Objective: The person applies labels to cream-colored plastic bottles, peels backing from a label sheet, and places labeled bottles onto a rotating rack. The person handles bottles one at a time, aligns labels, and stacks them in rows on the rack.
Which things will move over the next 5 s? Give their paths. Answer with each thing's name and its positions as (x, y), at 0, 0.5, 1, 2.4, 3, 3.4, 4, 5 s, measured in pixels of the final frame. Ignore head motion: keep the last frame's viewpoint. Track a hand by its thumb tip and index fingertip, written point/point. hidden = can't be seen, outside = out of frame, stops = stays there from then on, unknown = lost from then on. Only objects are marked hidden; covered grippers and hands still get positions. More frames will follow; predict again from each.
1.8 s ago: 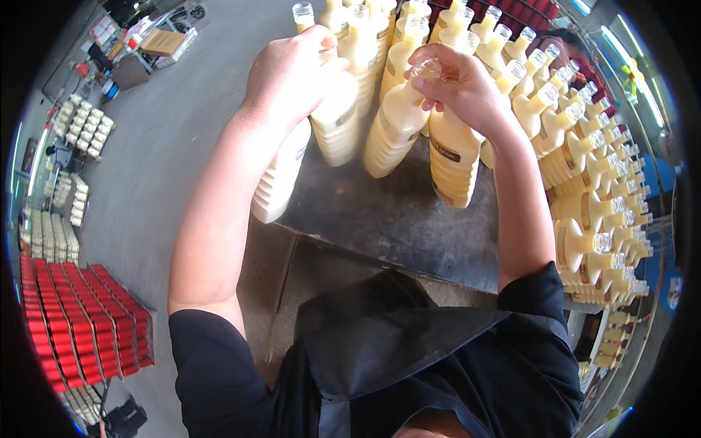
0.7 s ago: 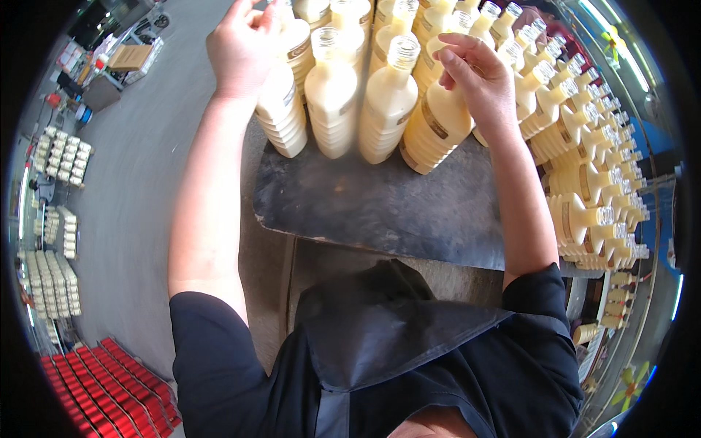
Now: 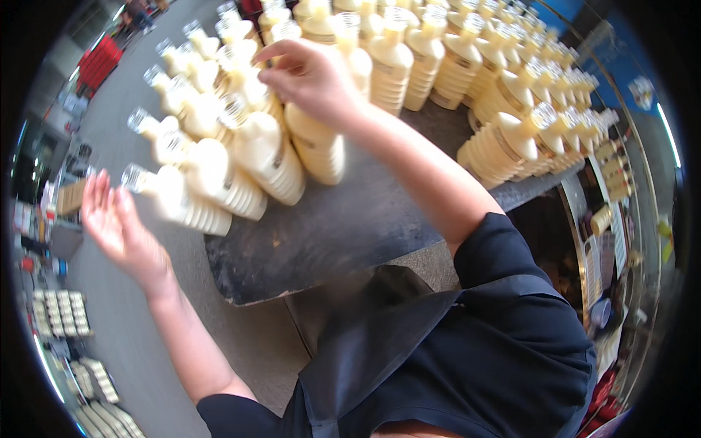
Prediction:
cream ribbed bottle: (535, 151) (535, 151) (540, 147) (494, 101) (494, 101) (494, 101) (494, 101) hidden
cream ribbed bottle: hidden (563, 145) (563, 145) (563, 145) (569, 146) (569, 143) (569, 147) (527, 155)
left hand: (117, 187)/(94, 174) (289, 156)/(226, 67) (543, 144)/(535, 101) (549, 96)/(554, 64) (577, 135)/(577, 110) (571, 136)/(575, 109) (569, 133)/(572, 106) (551, 137)/(535, 106)
right hand: (260, 76)/(261, 62) (322, 105)/(337, 51) (559, 125)/(568, 109) (612, 133)/(619, 128) (598, 134)/(602, 126) (608, 145)/(608, 138) (628, 184)/(635, 174) (604, 121)/(605, 111)

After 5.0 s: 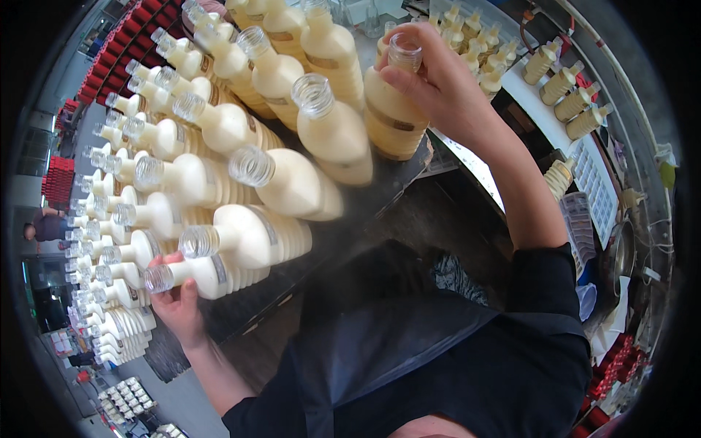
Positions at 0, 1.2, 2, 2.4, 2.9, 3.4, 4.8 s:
cream ribbed bottle: (219, 274) (214, 269) (144, 277) hidden hidden hidden hidden
cream ribbed bottle: (259, 235) (259, 235) (225, 267) (224, 265) hidden hidden hidden
cream ribbed bottle: (395, 109) (292, 198) (243, 257) (243, 258) (226, 277) hidden hidden
left hand: (189, 279)/(158, 255) (200, 262)/(174, 237) (206, 266)/(176, 240) (204, 267)/(174, 242) (289, 339)/(284, 338) (398, 271)/(408, 253) (409, 275)/(393, 254)
right hand: (384, 71)/(392, 36) (265, 159)/(255, 114) (224, 228)/(205, 196) (223, 236)/(201, 198) (415, 258)/(426, 235) (455, 274)/(466, 265) (457, 336)/(466, 338)

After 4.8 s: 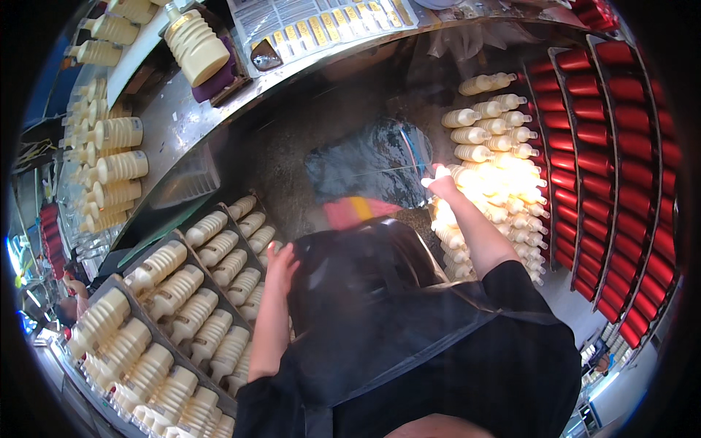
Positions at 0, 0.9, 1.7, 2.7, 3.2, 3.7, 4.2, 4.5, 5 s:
dark patterned bundle with red and yellow end: (367, 173) (329, 171) (268, 136) (265, 146) stops
bunch of label sheets: (186, 181) (186, 181) (186, 181) (186, 181) (186, 181) (186, 181) (186, 181) (190, 193) (201, 188)
left hand: (290, 245)/(274, 242) (264, 188)/(279, 185) (282, 201)/(273, 193) (254, 255)/(252, 253) (244, 212)/(239, 212) (250, 189)/(251, 195) (246, 170)/(247, 171) (241, 166)/(246, 163) (236, 165)/(239, 154)
right hand: (422, 181)/(434, 165) (367, 130)/(388, 124) (295, 137)/(295, 122) (300, 150)/(301, 136) (270, 162)/(254, 150) (229, 162)/(224, 153) (212, 154)/(205, 152) (214, 161)/(214, 159) (224, 161)/(223, 158)

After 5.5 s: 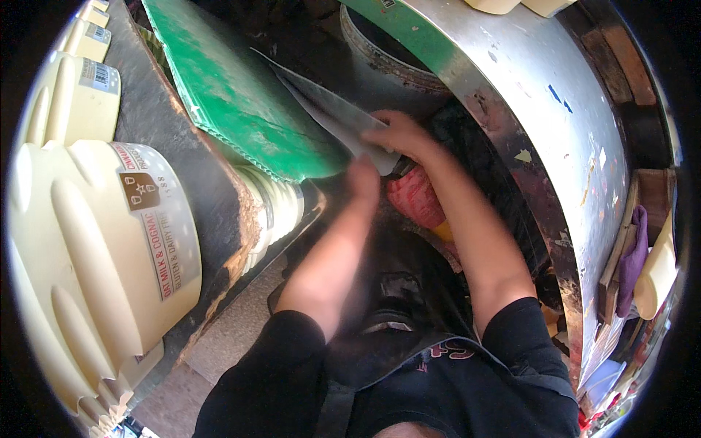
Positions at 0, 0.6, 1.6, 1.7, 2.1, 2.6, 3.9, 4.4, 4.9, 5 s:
bunch of label sheets: (334, 115) (323, 99) (382, 109) (381, 107) (389, 111) (401, 129) (395, 76) (371, 43) (316, 17) hidden
left hand: (363, 156)/(368, 158) (381, 144)/(377, 140) (341, 140)/(363, 131) (342, 141)/(365, 131) (391, 165)/(391, 145) (400, 157)/(401, 137) (394, 107)/(369, 79) (405, 76)/(367, 46) (389, 47)/(367, 34) (383, 55)/(373, 45)
right hand: (366, 133)/(366, 121) (362, 128)/(366, 124) (453, 122)/(457, 106) (469, 119)/(475, 104) (516, 126)/(524, 115) (547, 138)/(555, 128) (521, 140)/(531, 129) (492, 125)/(503, 115) (475, 139)/(485, 129) (466, 150)/(475, 138)

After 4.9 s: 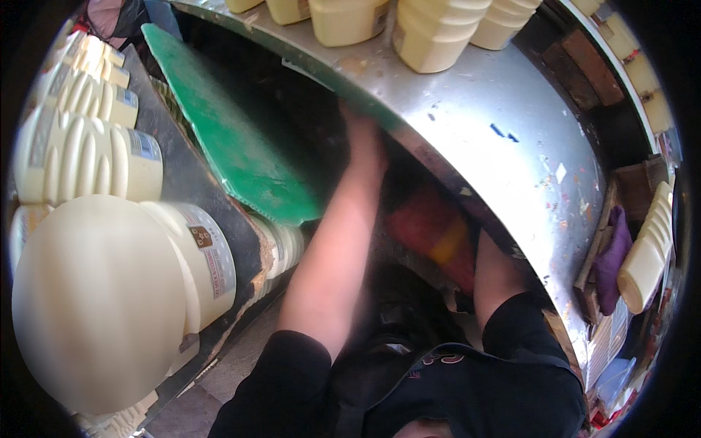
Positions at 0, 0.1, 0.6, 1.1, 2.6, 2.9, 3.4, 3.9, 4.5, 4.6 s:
cream ribbed bottle: (438, 33) (438, 33) (438, 33) (438, 33) (543, 421) outside hidden hidden hidden hidden
cream ribbed bottle: (504, 22) (504, 22) (504, 22) (487, 12) (515, 13) (558, 391) outside hidden hidden hidden
cream ribbed bottle: hidden hidden outside hidden (607, 94) hidden outside hidden hidden hidden
left hand: (372, 98)/(354, 85) (367, 106)/(360, 95) (383, 315)/(387, 284) unknown
right hand: (464, 167)/(472, 155) (456, 178)/(464, 166) (407, 304)/(405, 279) unknown

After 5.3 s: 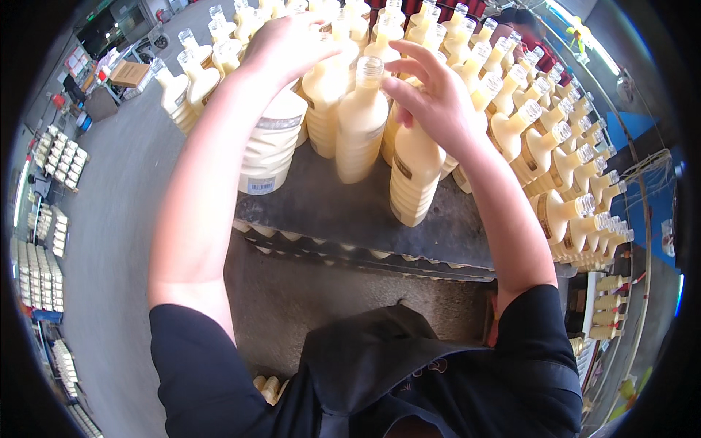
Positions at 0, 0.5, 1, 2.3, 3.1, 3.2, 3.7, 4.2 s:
cream ribbed bottle: (271, 142) (280, 145) (285, 145) (272, 146) (170, 165) (167, 163) (167, 157) (167, 155)
left hand: (335, 44)/(319, 22) (274, 64)/(269, 56) (271, 76)/(265, 74) (285, 93)/(269, 76) (146, 126)/(127, 121) (148, 125)/(126, 118) (149, 118)/(131, 113) (150, 121)/(133, 110)
right hand: (378, 87)/(388, 61) (448, 56)/(451, 35) (419, 71)/(422, 55) (326, 55)/(311, 21) (282, 49)/(278, 40) (278, 51)/(267, 32) (430, 90)/(431, 70) (457, 153)/(450, 135)

